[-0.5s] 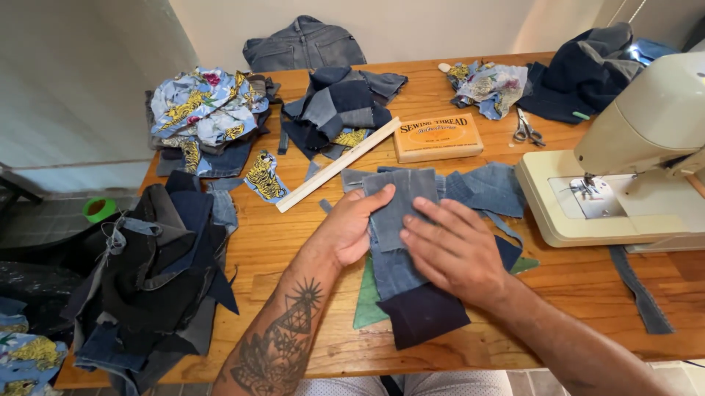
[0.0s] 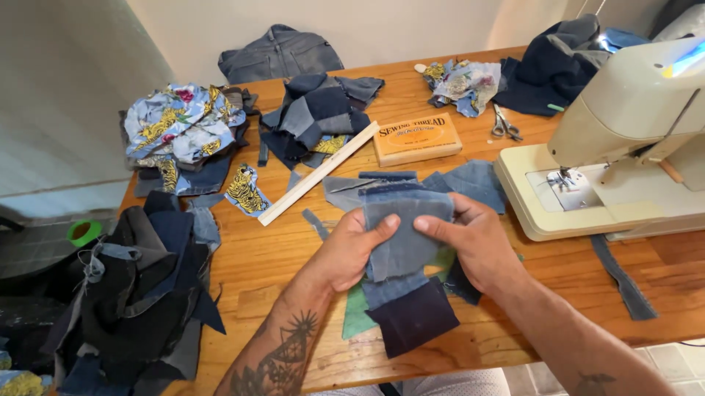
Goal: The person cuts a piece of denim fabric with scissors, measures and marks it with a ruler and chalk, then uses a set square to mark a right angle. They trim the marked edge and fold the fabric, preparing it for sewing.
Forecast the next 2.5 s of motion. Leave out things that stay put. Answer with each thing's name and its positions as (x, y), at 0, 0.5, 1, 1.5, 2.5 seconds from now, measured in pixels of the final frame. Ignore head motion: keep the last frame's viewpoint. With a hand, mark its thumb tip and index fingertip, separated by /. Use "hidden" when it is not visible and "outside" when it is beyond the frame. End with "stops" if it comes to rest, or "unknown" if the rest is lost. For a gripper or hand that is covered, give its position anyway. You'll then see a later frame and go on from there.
blue and navy denim patchwork strip: (408, 262) (425, 269) (446, 254) (446, 265) (448, 263)
left hand: (401, 213)/(407, 211) (423, 204)/(426, 221) (492, 208)/(482, 215) (476, 212)/(461, 227) (465, 226)/(449, 235)
right hand: (414, 221)/(423, 209) (454, 225)/(463, 227) (509, 240)/(517, 243) (652, 274)/(660, 292) (632, 274)/(643, 287)

